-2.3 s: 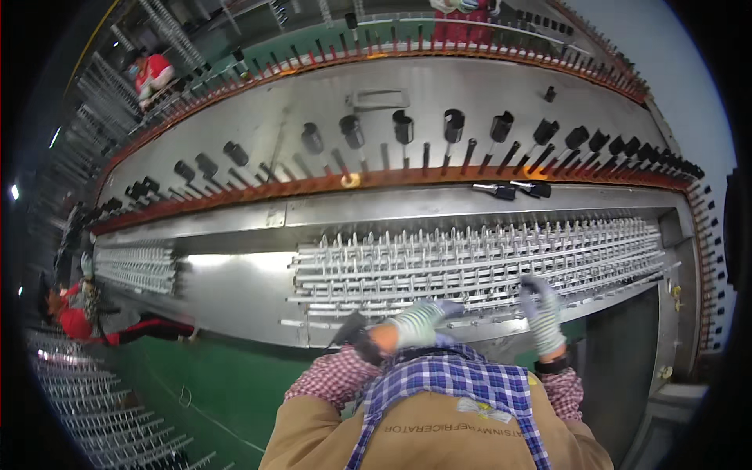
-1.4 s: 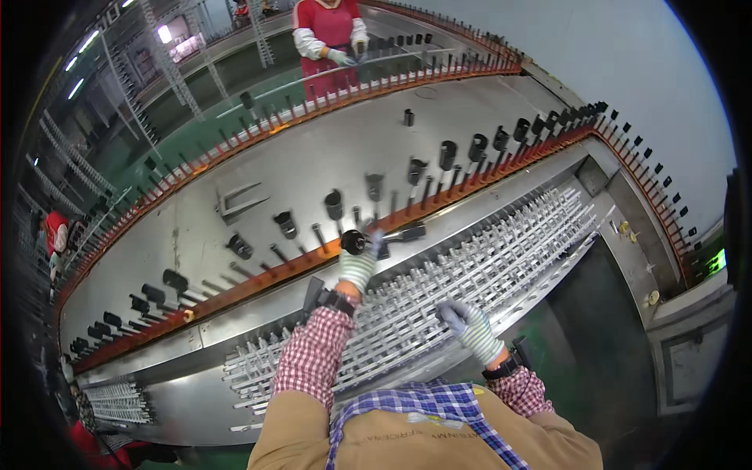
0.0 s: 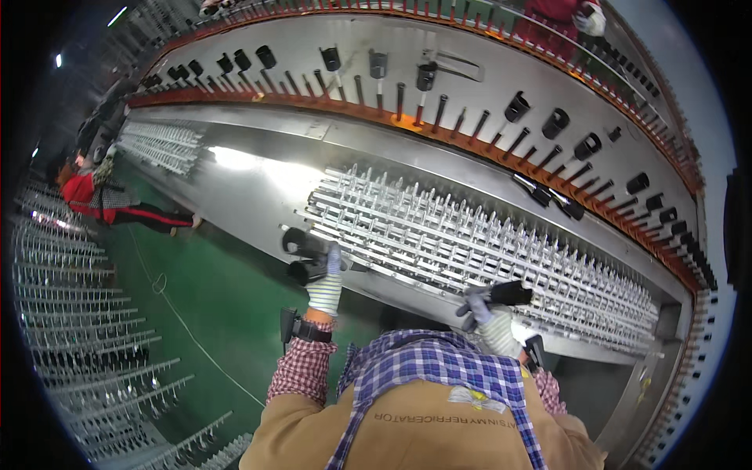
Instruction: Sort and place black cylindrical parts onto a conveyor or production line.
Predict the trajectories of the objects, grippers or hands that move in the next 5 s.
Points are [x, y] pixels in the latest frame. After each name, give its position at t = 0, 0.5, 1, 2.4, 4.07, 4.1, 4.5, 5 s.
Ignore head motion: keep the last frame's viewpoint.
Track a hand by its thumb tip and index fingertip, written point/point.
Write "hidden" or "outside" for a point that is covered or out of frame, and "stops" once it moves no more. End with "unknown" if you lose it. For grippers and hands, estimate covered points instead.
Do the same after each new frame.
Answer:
long metal peg rack: [435, 300] [435, 300] [435, 300] hidden [497, 304] [495, 303] [531, 319] [558, 341]
black cylindrical part: [301, 243] [336, 224] stops
black cylindrical part: [305, 273] [352, 281] [385, 242] [405, 254] stops
black cylindrical part: [509, 294] [480, 272] [445, 272] stops
black cylindrical part: hidden hidden hidden [591, 155] [483, 282] stops
black cylindrical part: hidden hidden hidden [571, 174] [490, 292] [489, 291] [519, 299] [519, 299]
left hand: [338, 246]/[343, 246] [390, 277]/[384, 259] [390, 267]/[384, 257] [593, 189]/[586, 175] [494, 303]/[489, 297] [499, 301]/[494, 296] [563, 358]/[563, 353] [634, 205]/[627, 204]
right hand: [476, 296]/[469, 301] [446, 272]/[443, 275] [431, 284]/[437, 282] [621, 274]/[616, 266] [537, 319]/[534, 320] [534, 318]/[532, 318] [557, 338]/[547, 321] [629, 322]/[623, 317]

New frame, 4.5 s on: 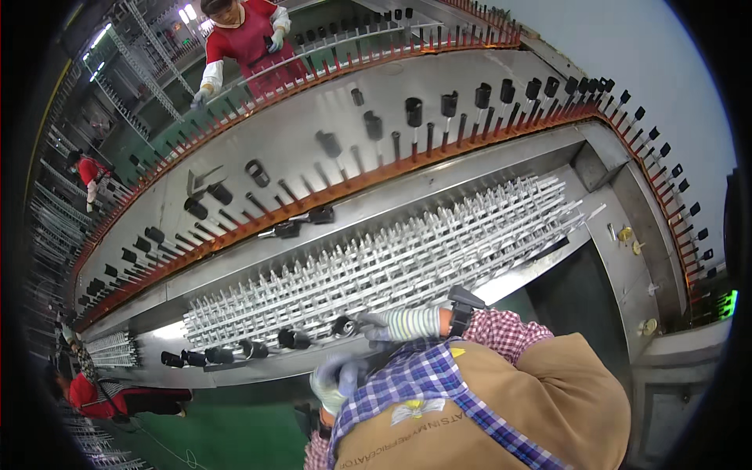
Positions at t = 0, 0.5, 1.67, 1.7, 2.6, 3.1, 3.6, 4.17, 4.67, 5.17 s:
long metal peg rack: [382, 322] [435, 316] [435, 316] [435, 316] [397, 308] [398, 310] [427, 308] [442, 309] [429, 297] [434, 284]
black cylindrical part: hidden [347, 142] [406, 312] [391, 327] [386, 303] stops
black cylindrical part: hidden [392, 123] [437, 313] [423, 326] [439, 282] [415, 299] [444, 288] stops
black cylindrical part: hidden hidden hidden hidden [515, 242] [476, 279] [422, 306] [447, 301] [441, 282] [451, 263]
black cylindrical part: hidden hidden hidden hidden hidden hidden [573, 104] [599, 117] [538, 220] [501, 252]
black cylindrical part: hidden hidden hidden hidden hidden [530, 97] [558, 102] [609, 125] [595, 229] [551, 281]
left hand: [348, 362]/[347, 357] [397, 136]/[393, 143] [425, 295]/[419, 295] [408, 307]/[400, 309] [444, 290]/[439, 291] [416, 295]/[409, 296] [430, 311]/[407, 316] [446, 290]/[441, 291] [467, 274]/[455, 279] [473, 272]/[454, 279]
right hand: [370, 335]/[357, 326] [506, 229]/[497, 229] [570, 111]/[563, 112] [571, 117]/[563, 118] [492, 266]/[488, 272] [501, 293]/[486, 290] [546, 113]/[544, 117] [600, 123]/[599, 126] [556, 240]/[543, 241] [521, 265]/[514, 266]

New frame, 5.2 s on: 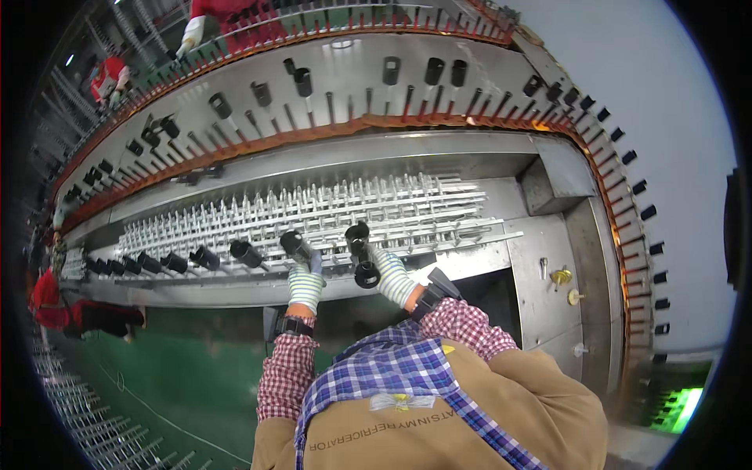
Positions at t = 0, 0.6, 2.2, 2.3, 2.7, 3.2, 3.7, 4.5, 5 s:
long metal peg rack: [282, 266] [281, 274] [246, 284] [226, 272] [169, 261] [207, 353] hidden hidden hidden
black cylindrical part: [132, 266] [132, 266] [122, 265] [127, 253] [57, 285] hidden hidden hidden hidden
black cylindrical part: [149, 263] [149, 263] [133, 267] [140, 256] [62, 285] hidden hidden hidden hidden
black cylindrical part: [174, 263] [174, 263] [147, 270] [155, 260] [70, 287] [134, 398] [193, 455] hidden hidden
black cylindrical part: [204, 258] [204, 258] [169, 274] [158, 275] [85, 280] [131, 398] [180, 461] hidden hidden
black cylindrical part: [246, 253] [246, 253] [196, 278] [179, 265] [104, 275] [126, 400] outside hidden hidden
black cylindrical part: [295, 246] [274, 267] [258, 274] [235, 261] [171, 240] [205, 364] outside hidden hidden
black cylindrical part: [357, 239] [325, 258] [316, 277] [287, 267] [230, 234] [220, 311] [134, 461] hidden hidden
black cylindrical part: [367, 274] [405, 262] [322, 299] [287, 291] [236, 281] [184, 285] hidden hidden hidden
black cylindrical part: hidden hidden [410, 300] [380, 295] [332, 280] [212, 128] hidden hidden hidden
left hand: [315, 256]/[303, 262] [302, 265]/[301, 267] [252, 291]/[256, 285] [230, 285]/[238, 279] [177, 269]/[184, 262] [216, 344]/[217, 341] [192, 444]/[190, 435] outside/[213, 468] [192, 427]/[192, 422]
right hand: [362, 253]/[358, 254] [410, 266]/[404, 248] [453, 314]/[455, 299] [448, 313]/[453, 299] [454, 289]/[449, 284] [219, 297]/[205, 291] [126, 469]/[127, 468] unknown

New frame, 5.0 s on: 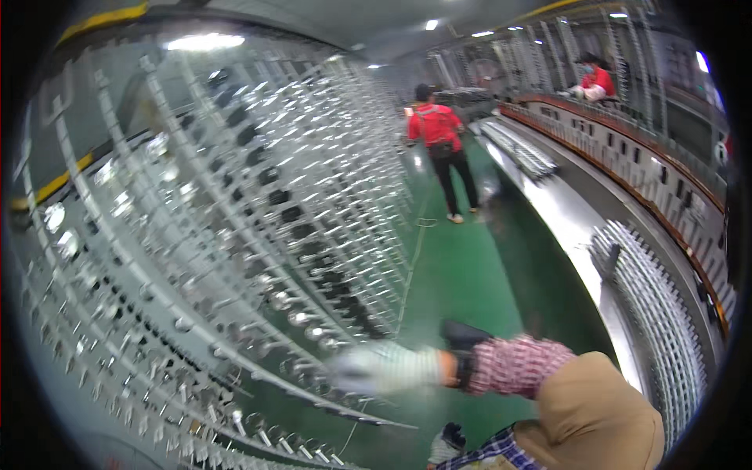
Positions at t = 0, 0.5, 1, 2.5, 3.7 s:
long metal peg rack: hidden [660, 339] [641, 351] [640, 316] [664, 365]
left hand: [450, 427]/[454, 423] [592, 303]/[592, 314] [621, 252]/[617, 248] [601, 240]/[599, 239] unknown
right hand: [351, 381]/[332, 360] [655, 366]/[650, 371] [654, 354]/[648, 359] [685, 337]/[677, 339] unknown

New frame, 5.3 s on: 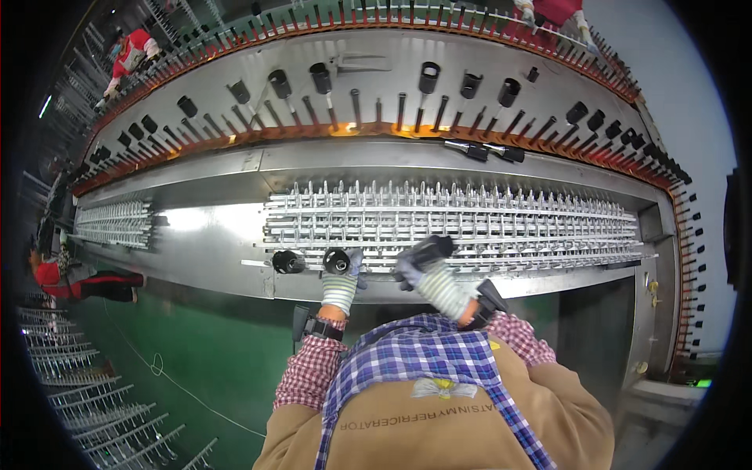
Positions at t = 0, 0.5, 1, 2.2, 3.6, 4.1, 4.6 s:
long metal peg rack: [452, 266] [470, 276] [451, 292] [466, 267] [501, 276] [504, 269] [469, 291]
black cylindrical part: [337, 261] [339, 247] [361, 236] stops
black cylindrical part: [430, 250] [397, 254] [335, 270] [380, 250] [431, 229] stops
black cylindrical part: hidden hidden [601, 133] [488, 215] [382, 258] [352, 267] [330, 273]
black cylindrical part: hidden [549, 108] [583, 124] [497, 250] [405, 259] [378, 272] [357, 281]
black cylindrical part: hidden hidden hidden hidden [605, 138] [632, 186] [646, 188]
left hand: [358, 259]/[353, 251] [342, 255]/[336, 253] [301, 267]/[296, 259] [379, 254]/[361, 259] [385, 262]/[370, 261] [367, 258]/[372, 252] [360, 274]/[350, 275]
right hand: [401, 267]/[401, 265] [379, 274]/[375, 266] [568, 145]/[570, 145] [485, 240]/[472, 241] [596, 164]/[597, 164] [633, 169]/[629, 170] [644, 166]/[638, 166]

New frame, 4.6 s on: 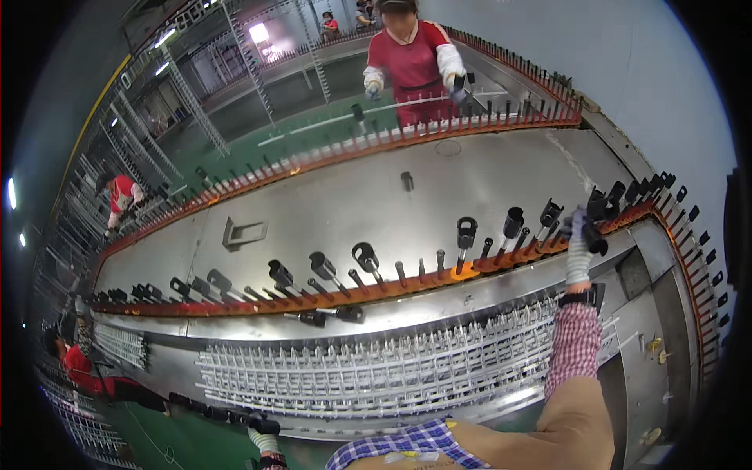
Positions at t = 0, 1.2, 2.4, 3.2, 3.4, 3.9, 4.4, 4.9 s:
long metal peg rack: [394, 430] [346, 406] [385, 407] [399, 419] [381, 417] [383, 398] [398, 394] [393, 396]
black cylindrical part: [239, 418] [252, 393] [246, 398] stops
black cylindrical part: [266, 425] [301, 388] [261, 401] [269, 400] stops
black cylindrical part: [597, 206] [306, 404] stops
black cylindrical part: [595, 241] [361, 414] [326, 401] [322, 407] [321, 409] [343, 385] [334, 384] [303, 392]
black cylindrical part: hidden hidden [567, 198] [593, 197] [583, 231] [396, 386] [383, 380] [338, 394]
black cylindrical part: hidden hidden [537, 203] [584, 219] [581, 266] [402, 417] [426, 371] [370, 391]
black cylindrical part: hidden hidden hidden hidden hidden hidden [551, 206] [600, 201]
left hand: [266, 420]/[259, 420] [281, 394]/[276, 388] [264, 406]/[247, 404] [347, 410]/[344, 404] [350, 404]/[356, 405] [365, 396]/[357, 404] [360, 393]/[359, 397] [342, 402]/[323, 398]
right hand: [574, 216]/[568, 219] [337, 395]/[333, 402] [506, 261]/[507, 260] [578, 220]/[583, 210] [578, 249]/[566, 242] [402, 407]/[400, 402] [420, 397]/[425, 389] [584, 239]/[588, 236]

